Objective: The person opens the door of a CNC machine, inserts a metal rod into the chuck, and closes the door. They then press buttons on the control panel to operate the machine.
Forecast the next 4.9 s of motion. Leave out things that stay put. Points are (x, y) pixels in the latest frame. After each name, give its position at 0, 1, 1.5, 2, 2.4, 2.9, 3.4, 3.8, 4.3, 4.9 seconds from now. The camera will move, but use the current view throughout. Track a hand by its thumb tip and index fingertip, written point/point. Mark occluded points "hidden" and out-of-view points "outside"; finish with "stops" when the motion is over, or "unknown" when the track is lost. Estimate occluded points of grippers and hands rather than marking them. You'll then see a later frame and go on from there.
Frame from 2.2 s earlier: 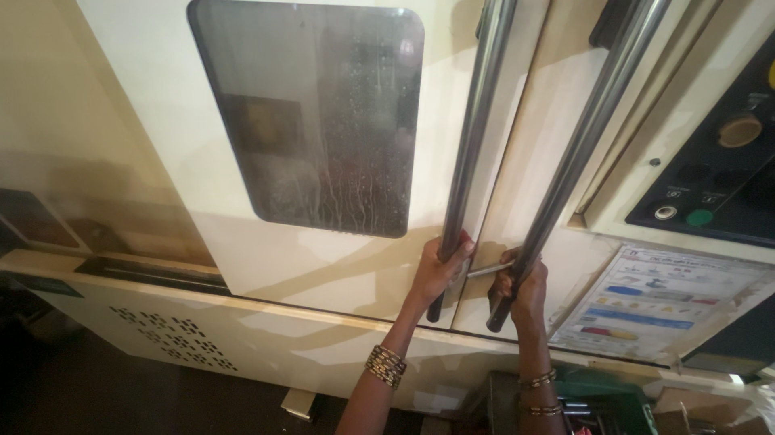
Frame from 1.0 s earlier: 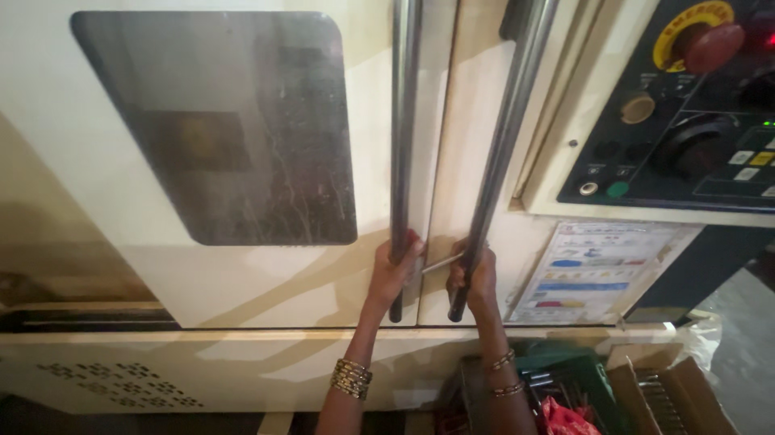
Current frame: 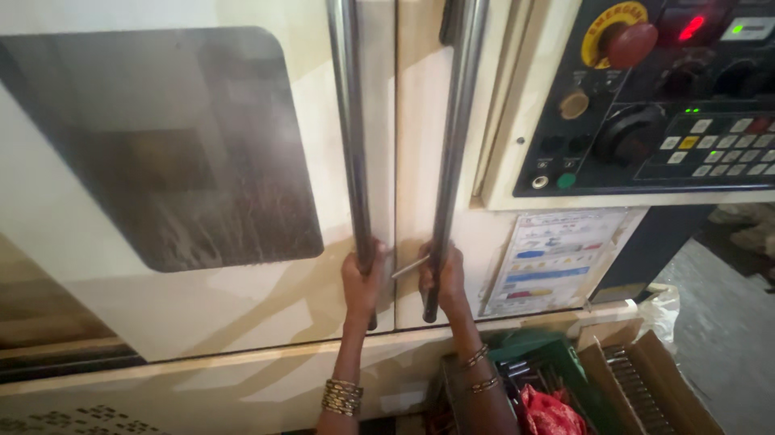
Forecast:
cream sliding door with window: (212, 175) (212, 175) (212, 175) (203, 174) (165, 183) (53, 191) outside outside outside outside
narrow cream sliding door with bar handle: (432, 167) (432, 167) (432, 167) (438, 172) (460, 178) (458, 186) (416, 191) stops
short metal rod: (412, 266) (414, 264) (416, 265) (422, 266) (434, 267) (456, 258) (307, 230) (281, 185) (287, 166) (304, 172)
left hand: (383, 246)/(381, 250) (387, 251)/(391, 260) (391, 252)/(392, 269) (389, 255)/(392, 276) (338, 260)/(346, 273) (229, 225)/(243, 231) (149, 230)/(165, 240) (107, 234)/(117, 239) (88, 226)/(100, 235) (69, 223)/(82, 234)
right hand: (449, 238)/(425, 253) (454, 242)/(430, 253) (464, 246)/(434, 257) (471, 250)/(442, 259) (483, 251)/(456, 258) (494, 253)/(482, 257) (327, 228)/(324, 236) (287, 175)/(282, 179) (300, 156)/(285, 166) (292, 162)/(296, 164)

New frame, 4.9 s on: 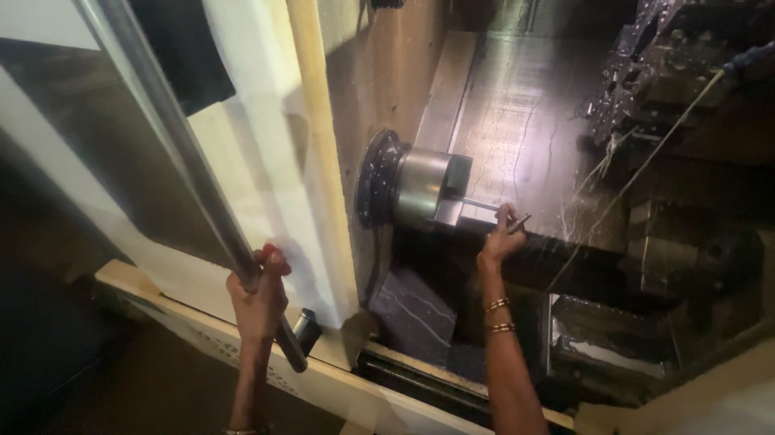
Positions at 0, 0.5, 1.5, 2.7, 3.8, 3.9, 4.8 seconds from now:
cream sliding door with window: (157, 175) (167, 174) (162, 170) (290, 240) (458, 248) (473, 256) (484, 275)
narrow cream sliding door with bar handle: (733, 399) hidden hidden outside outside outside outside
short metal rod: (518, 225) (468, 203) (472, 198) (512, 229) hidden hidden hidden
short machined metal rod: (482, 205) (496, 217) (491, 218) outside outside outside outside
left hand: (279, 252)/(285, 261) (282, 247)/(291, 253) (278, 243)/(288, 252) (312, 269)/(318, 273) (615, 413)/(605, 403) (638, 429)/(630, 417) outside
right hand: (505, 206)/(507, 206) (482, 204)/(489, 200) (469, 215)/(485, 195) outside outside outside outside

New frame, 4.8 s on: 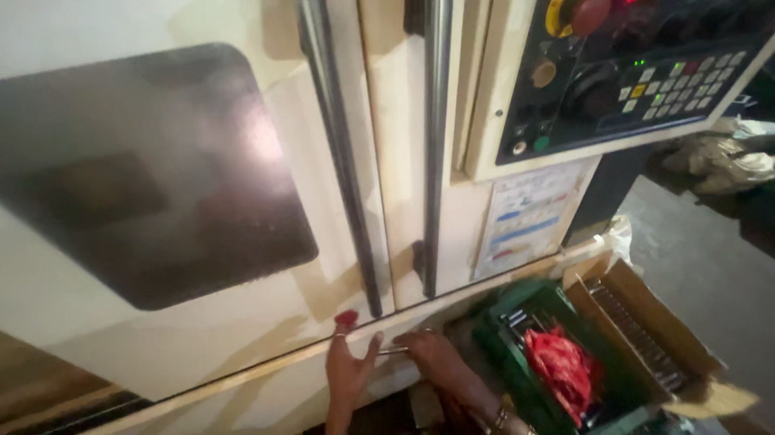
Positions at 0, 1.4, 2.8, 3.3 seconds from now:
short machined metal rod: (395, 350) (330, 355) (330, 357) (330, 362)
left hand: (377, 335)/(352, 317) (331, 373)/(311, 346) (324, 364)/(310, 342) (311, 369)/(286, 338)
right hand: (409, 356)/(400, 343) (351, 341)/(348, 339) (354, 354)/(350, 342) (357, 366)/(353, 352)

